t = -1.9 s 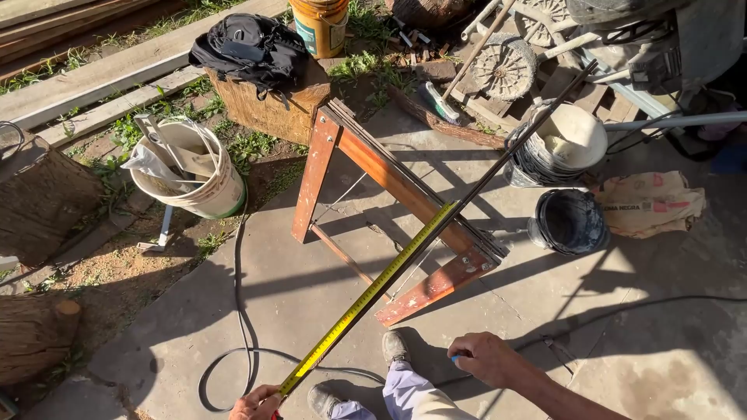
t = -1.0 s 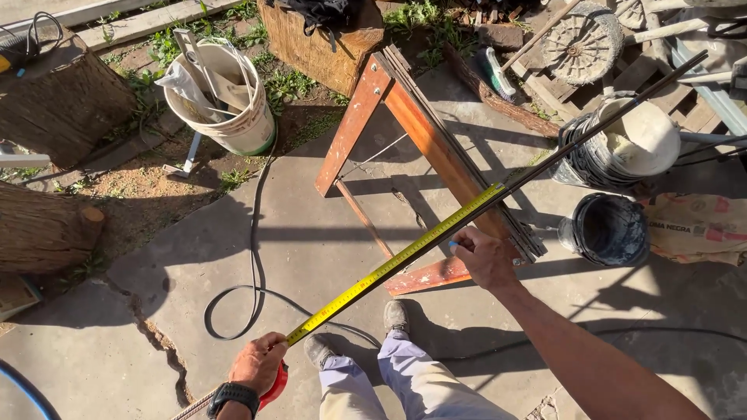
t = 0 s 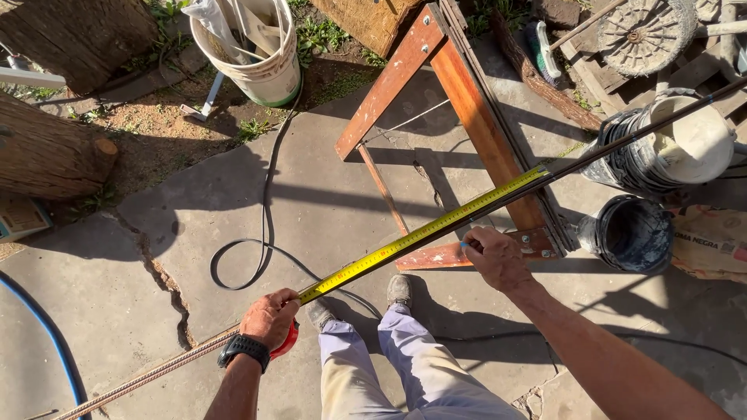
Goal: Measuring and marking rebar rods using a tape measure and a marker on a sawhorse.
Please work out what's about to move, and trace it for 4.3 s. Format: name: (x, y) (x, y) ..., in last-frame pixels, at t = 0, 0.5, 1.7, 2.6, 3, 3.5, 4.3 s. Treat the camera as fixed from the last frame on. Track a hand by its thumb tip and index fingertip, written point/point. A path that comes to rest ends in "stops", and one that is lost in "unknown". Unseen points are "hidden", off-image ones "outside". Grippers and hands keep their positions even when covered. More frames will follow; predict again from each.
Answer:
red tape measure with yellow blade: (405, 244) (404, 243) (395, 241) (243, 293) (251, 310) (249, 319) (232, 330)
small blue chalk marker: (465, 244) (393, 261) (313, 287) (371, 336) (327, 333) (297, 389) (277, 341)
left hand: (294, 302)/(302, 303) (294, 306)/(302, 301) (280, 308)/(294, 303) (130, 370)/(140, 363) (123, 387)/(132, 381) (110, 386)/(124, 383) (92, 396)/(114, 393)
right hand: (468, 249)/(470, 249) (396, 264)/(396, 261) (317, 291)/(315, 287) (367, 342)/(374, 336) (328, 343)/(334, 342) (297, 395)/(300, 393) (275, 347)/(280, 345)

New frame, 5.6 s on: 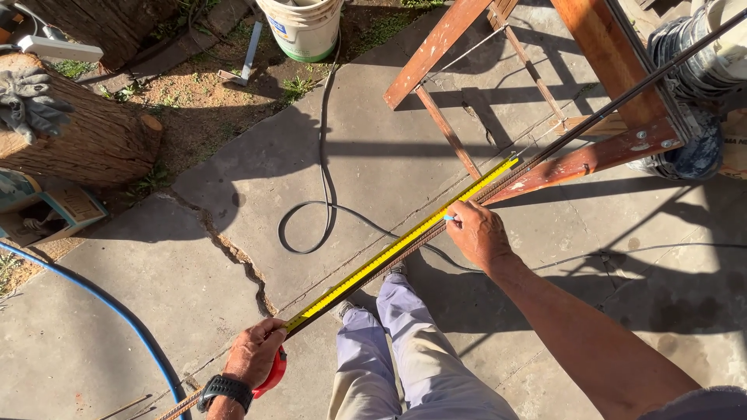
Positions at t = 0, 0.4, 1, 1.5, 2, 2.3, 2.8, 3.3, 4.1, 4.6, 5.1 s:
red tape measure with yellow blade: (383, 258) (385, 256) (387, 251) (379, 255) (377, 257) (374, 259) (370, 259) (350, 267) (353, 269) (348, 271) (341, 271)
small blue chalk marker: (449, 218) (460, 244) (378, 281) (369, 275) (379, 292) (326, 317) (306, 302) (300, 307) (303, 348) (285, 332) (279, 333)
left hand: (281, 330)/(292, 330) (278, 328)/(291, 327) (279, 330)/(288, 331) (278, 334)/(288, 331) (274, 336)/(284, 333) (271, 337)/(281, 335) (267, 339)/(279, 334) (232, 361)/(248, 351) stops
right hand: (455, 220)/(456, 219) (460, 249)/(465, 246) (384, 284)/(383, 279) (372, 275)/(372, 273) (382, 297)/(382, 292) (331, 319)/(330, 314) (309, 304)/(311, 299) (304, 314)/(304, 307) (309, 349)/(305, 345) (291, 332)/(288, 328) (287, 333)/(285, 333)

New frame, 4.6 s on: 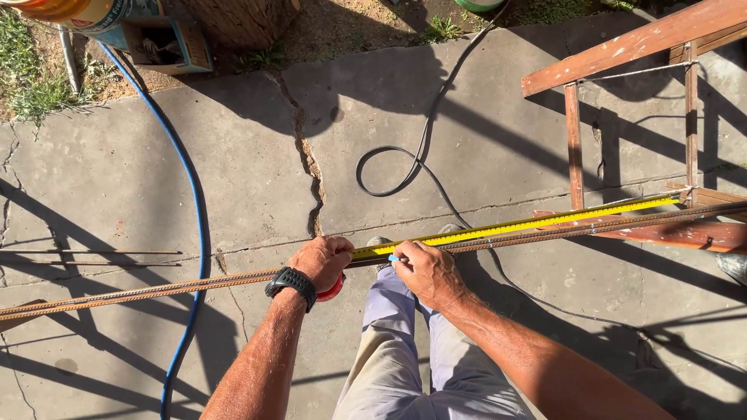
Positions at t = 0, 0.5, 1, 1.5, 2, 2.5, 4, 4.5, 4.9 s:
red tape measure with yellow blade: (496, 230) (487, 227) (492, 230) (492, 229) (489, 233) (347, 284) hidden hidden hidden
small blue chalk marker: (393, 258) (386, 256) (388, 267) (410, 292) (387, 273) (437, 419) (278, 397) (273, 368) (305, 313)
left hand: (346, 256)/(357, 255) (344, 257)/(355, 257) (344, 261)/(353, 260) (341, 259)/(351, 256) (332, 267)/(345, 262) (172, 357)/(192, 345) unknown
right hand: (399, 261)/(399, 256) (394, 260)/(392, 258) (395, 268)/(393, 267) (416, 295)/(414, 289) (392, 275)/(393, 277) outside (278, 408)/(283, 405) (271, 379)/(280, 368) (300, 322)/(312, 312)

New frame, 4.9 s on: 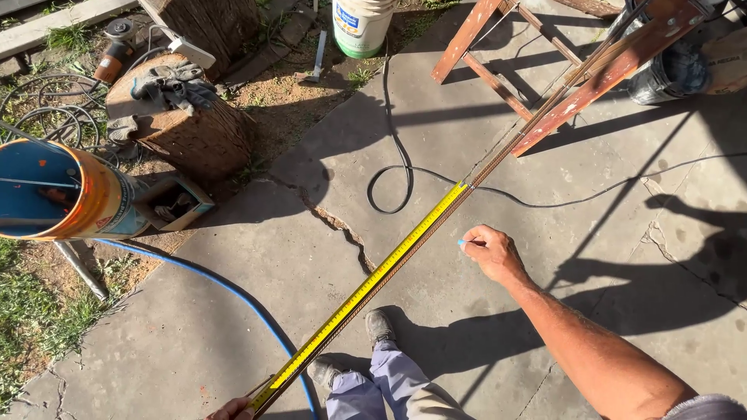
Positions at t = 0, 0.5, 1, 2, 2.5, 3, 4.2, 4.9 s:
red tape measure with yellow blade: hidden (360, 299) (357, 301) (353, 303) (355, 303) (353, 307) (351, 306) (345, 307)
small blue chalk marker: (462, 243) (425, 243) (421, 245) (378, 295) (381, 302) (358, 315) (367, 333) (288, 389)
right hand: (466, 248)/(464, 241) (427, 245)/(429, 243) (429, 248)/(429, 247) (381, 298)/(382, 294) (382, 306)/(384, 302) (363, 317)/(365, 313) (373, 332)/(372, 332) (293, 390)/(292, 384)

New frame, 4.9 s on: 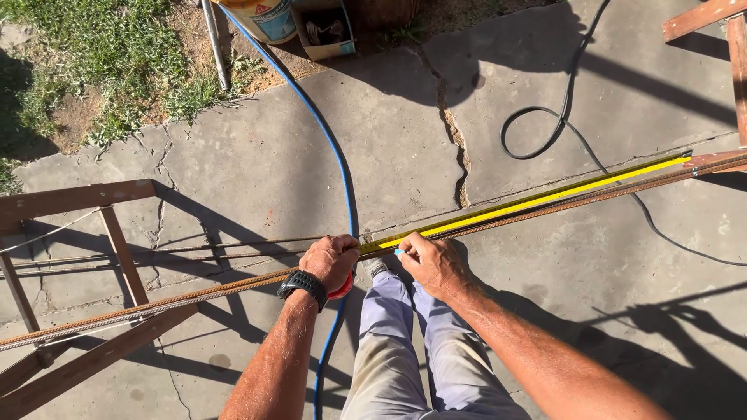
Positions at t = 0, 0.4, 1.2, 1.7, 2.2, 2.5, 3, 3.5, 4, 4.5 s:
red tape measure with yellow blade: (507, 210) (499, 202) (499, 206) (444, 236) (280, 296) (226, 279) (228, 276) (227, 275) (233, 272) (218, 280)
small blue chalk marker: (399, 251) (394, 249) (460, 314) (471, 332) (427, 371) (395, 411) outside (273, 395) (281, 366) (312, 292)
left hand: (354, 253)/(363, 250) (351, 252)/(361, 251) (341, 251)/(355, 250) (289, 273)/(305, 273) (107, 372)/(133, 358) (63, 353)/(91, 339) (72, 316)/(88, 311) (81, 315)/(94, 314) (83, 316)/(93, 312) (63, 322)/(82, 315)
right hand: (403, 254)/(406, 249) (398, 251)/(399, 250) (462, 319)/(462, 315) (472, 334)/(475, 332) (429, 377)/(434, 374) (397, 416)/(401, 415) outside (272, 404)/(277, 399) (281, 373)/(287, 372) (309, 296)/(317, 293)

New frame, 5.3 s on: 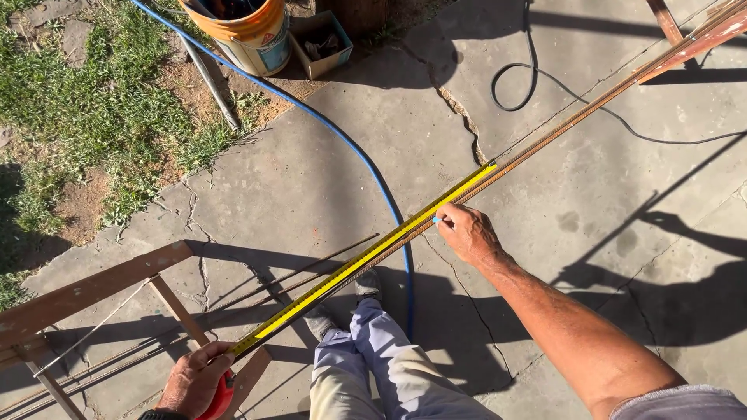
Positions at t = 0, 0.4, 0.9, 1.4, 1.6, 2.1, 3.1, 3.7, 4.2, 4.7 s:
red tape measure with yellow blade: (348, 270) (347, 268) (352, 267) (353, 265) (349, 269) (348, 270) (325, 269) (326, 274) (302, 300) (242, 346)
small blue chalk marker: (438, 219) (442, 239) (407, 259) (357, 274) (355, 276) (354, 303) (265, 335) (312, 358) (349, 377) (412, 394)
left hand: (228, 352)/(239, 347) (225, 351)/(238, 347) (226, 355)/(237, 349) (228, 362)/(239, 350) (226, 364)/(237, 353) (218, 368)/(232, 355) (210, 367)/(227, 356) (206, 369)/(226, 358) (201, 385)/(221, 363) outside
right hand: (443, 222)/(443, 221) (450, 243)/(448, 241) (412, 264)/(411, 260) (361, 278)/(363, 275) (358, 278)/(360, 277) (358, 302)/(355, 300) (271, 334)/(270, 332) (286, 341)/(282, 344) (353, 383)/(355, 376) (411, 399)/(420, 397)

